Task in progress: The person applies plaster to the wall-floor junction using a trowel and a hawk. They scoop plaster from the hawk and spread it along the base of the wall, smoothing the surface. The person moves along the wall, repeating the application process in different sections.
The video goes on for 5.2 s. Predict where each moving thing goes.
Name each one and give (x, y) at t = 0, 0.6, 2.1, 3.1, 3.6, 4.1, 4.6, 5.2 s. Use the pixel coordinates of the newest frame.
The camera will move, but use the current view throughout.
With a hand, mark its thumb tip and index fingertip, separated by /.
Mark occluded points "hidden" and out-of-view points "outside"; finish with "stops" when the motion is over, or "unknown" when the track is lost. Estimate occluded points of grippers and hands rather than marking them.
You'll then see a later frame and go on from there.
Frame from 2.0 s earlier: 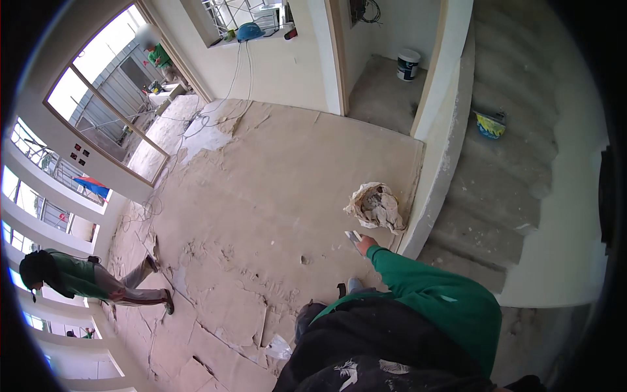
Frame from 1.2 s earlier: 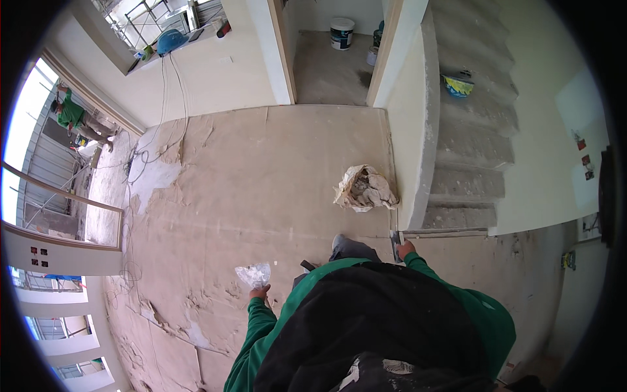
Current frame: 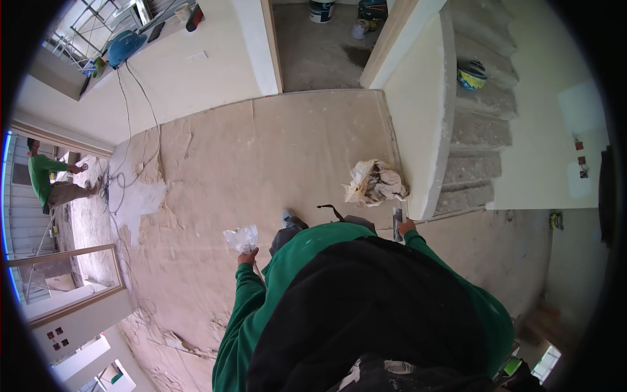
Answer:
wide putty knife with red-tipped handle: (243, 242) (239, 201) (273, 200) (322, 83) (325, 71) (323, 51) stops
rectangular steel scraper with wooden grip: (399, 222) (387, 223) (387, 226) (358, 101) (335, 72) (335, 53) stops
left hand: (259, 246)/(254, 251) (254, 211)/(249, 215) (274, 212)/(267, 212) (320, 88)/(318, 90) (330, 77)/(329, 76) (328, 58)/(326, 57) stops
right hand: (396, 221)/(405, 220) (387, 222)/(392, 221) (388, 228)/(394, 226) (365, 101)/(364, 104) (348, 81)/(346, 83) (371, 97)/(375, 96) (365, 97)/(368, 94) (364, 94)/(370, 92)

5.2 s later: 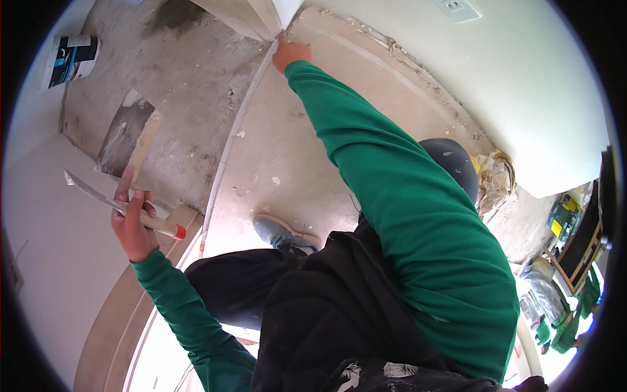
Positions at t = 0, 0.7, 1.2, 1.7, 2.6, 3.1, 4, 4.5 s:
wide putty knife with red-tipped handle: (110, 202) (107, 194) (108, 194) (141, 166) (291, 67) (298, 79) (206, 123) (128, 236)
rectangular steel scraper with wooden grip: (129, 136) (134, 129) (134, 132) (165, 108) outside outside (328, 45) (305, 36)
corrugated cardboard floor sheet: (284, 152) (284, 152) (284, 152) (284, 152) (284, 152) (284, 152) (302, 130) (278, 136)
left hand: (137, 190)/(133, 172) (136, 187)/(132, 170) (135, 189)/(131, 173) (170, 169)/(166, 144) (279, 89)/(269, 79) (285, 97)/(279, 86) (203, 153)/(202, 142) (148, 239)/(143, 227)
right hand: (284, 50)/(287, 32) (282, 48)/(285, 41) (289, 44)/(296, 26) (262, 64)/(259, 68) outside outside (325, 45)/(327, 43) (308, 37)/(314, 43)

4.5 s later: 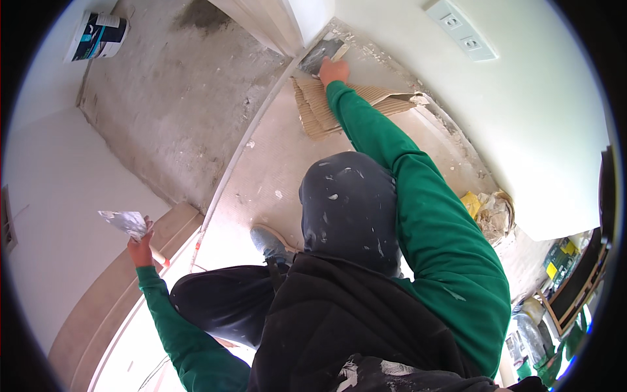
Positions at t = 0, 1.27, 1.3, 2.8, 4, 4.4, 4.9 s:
right hand: (325, 57)/(331, 63) (318, 63)/(321, 67) (316, 63)/(320, 66) (316, 71)/(317, 63) (316, 71)/(316, 61) (322, 64)/(322, 61) (317, 70)/(317, 63)

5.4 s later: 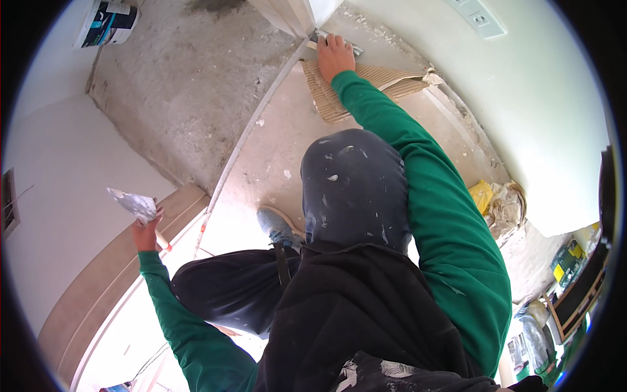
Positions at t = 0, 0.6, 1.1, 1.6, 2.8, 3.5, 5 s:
wide putty knife with red-tipped handle: (138, 206) (138, 209) (139, 193) (149, 172) (327, 84) (286, 57) (196, 101)
rectangular steel scraper with wooden grip: (333, 43) (316, 45) (310, 53) (345, 52) (380, 78) (358, 76) (230, 60)
left hand: (157, 217)/(152, 203) (157, 218)/(153, 204) (156, 210)/(153, 201) (161, 192)/(158, 186) (311, 108)/(308, 88) (306, 95)/(303, 80) (186, 130)/(181, 124)
right hand: (323, 51)/(323, 42) (314, 56)/(315, 51) (314, 53)/(309, 48) (361, 57)/(356, 51) (382, 79)/(376, 77) (384, 97)/(380, 95) (252, 52)/(225, 53)

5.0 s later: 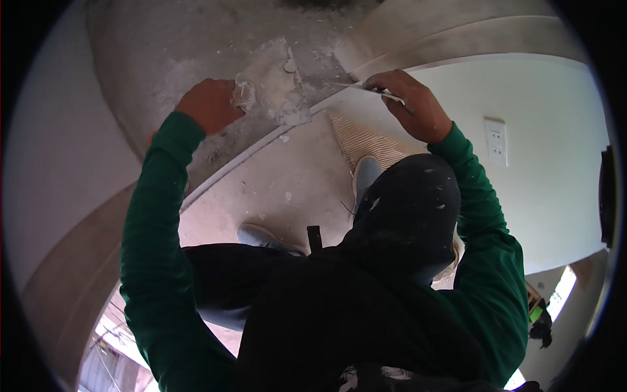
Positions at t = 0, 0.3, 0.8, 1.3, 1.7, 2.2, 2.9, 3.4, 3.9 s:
wide putty knife with red-tipped handle: (268, 86) (248, 125) (247, 98) (175, 179) (176, 169) stops
rectangular steel scraper with wooden grip: (367, 89) (299, 98) (333, 94) (372, 112) (363, 100) (357, 96) (359, 87) (368, 100) (361, 89)
left hand: (239, 111)/(230, 99) (219, 153)/(206, 143) (223, 133)/(207, 123) (173, 204)/(166, 203) (177, 196)/(169, 195) stops
right hand: (390, 100)/(374, 84) (341, 92)/(315, 88) (359, 99)/(341, 96) (384, 110)/(376, 109) (376, 96)/(369, 100) (369, 92)/(362, 96) (368, 82)/(366, 87) (379, 96)/(373, 100) (372, 86)/(369, 90)

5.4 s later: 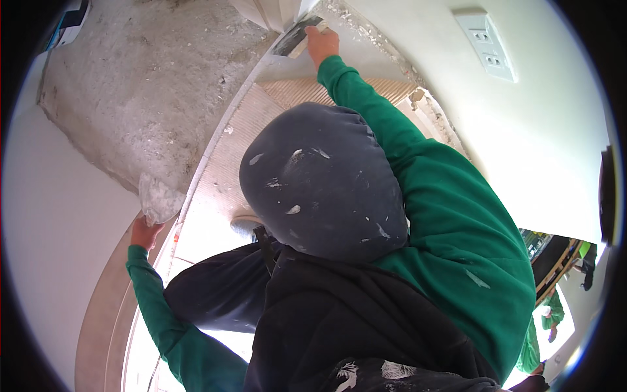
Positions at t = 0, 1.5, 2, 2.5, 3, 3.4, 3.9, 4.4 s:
wide putty knife with red-tipped handle: (159, 200) (175, 156) (177, 158) (186, 161) (170, 171) stops
rectangular steel scraper with wooden grip: (297, 37) (197, 74) (211, 117) (221, 111) (324, 43) (320, 38) (313, 27) (312, 24)
left hand: (162, 223)/(158, 221) (169, 186)/(161, 182) (170, 187)/(160, 184) (170, 191)/(160, 185) (162, 201)/(153, 192) (161, 200)/(151, 190) (160, 198)/(149, 187) (159, 197)/(147, 186)
right hand: (309, 28)/(310, 35) (237, 97)/(196, 73) (207, 114)/(200, 88) (214, 108)/(216, 85) (323, 40)/(330, 29) (319, 33)/(324, 20) (315, 31)/(316, 18) (315, 30)/(315, 15)

